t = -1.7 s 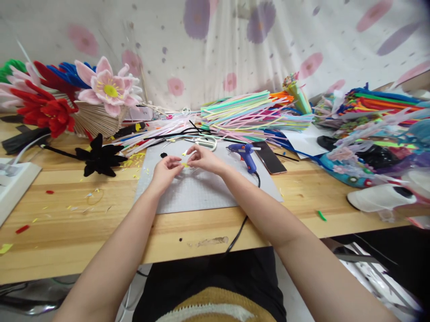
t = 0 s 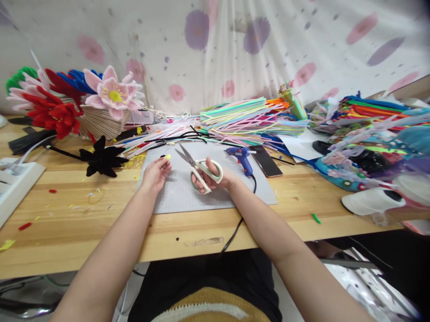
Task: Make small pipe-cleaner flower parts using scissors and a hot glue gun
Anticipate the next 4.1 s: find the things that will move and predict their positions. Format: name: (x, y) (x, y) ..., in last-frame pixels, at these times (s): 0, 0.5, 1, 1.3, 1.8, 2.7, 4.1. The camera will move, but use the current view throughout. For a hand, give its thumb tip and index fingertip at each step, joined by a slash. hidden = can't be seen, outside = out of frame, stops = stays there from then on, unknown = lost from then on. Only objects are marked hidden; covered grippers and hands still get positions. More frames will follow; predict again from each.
white-handled scissors: (198, 168) (193, 172) (194, 172) (194, 171) (196, 166) (200, 148) (201, 145)
small yellow pipe-cleaner piece: (168, 157) (168, 157) (169, 157) (171, 157) (171, 156) (180, 170) (179, 170)
left hand: (167, 160)/(165, 158) (166, 159)/(164, 158) (170, 160)/(166, 158) (172, 160)/(168, 158) (171, 160)/(167, 157) (177, 171)/(177, 164) (175, 168)/(174, 158)
right hand: (204, 155)/(195, 181) (197, 159)/(191, 188) (198, 157)/(191, 186) (199, 156)/(191, 184) (199, 158)/(196, 176) (204, 151)/(204, 146) (201, 160)/(196, 153)

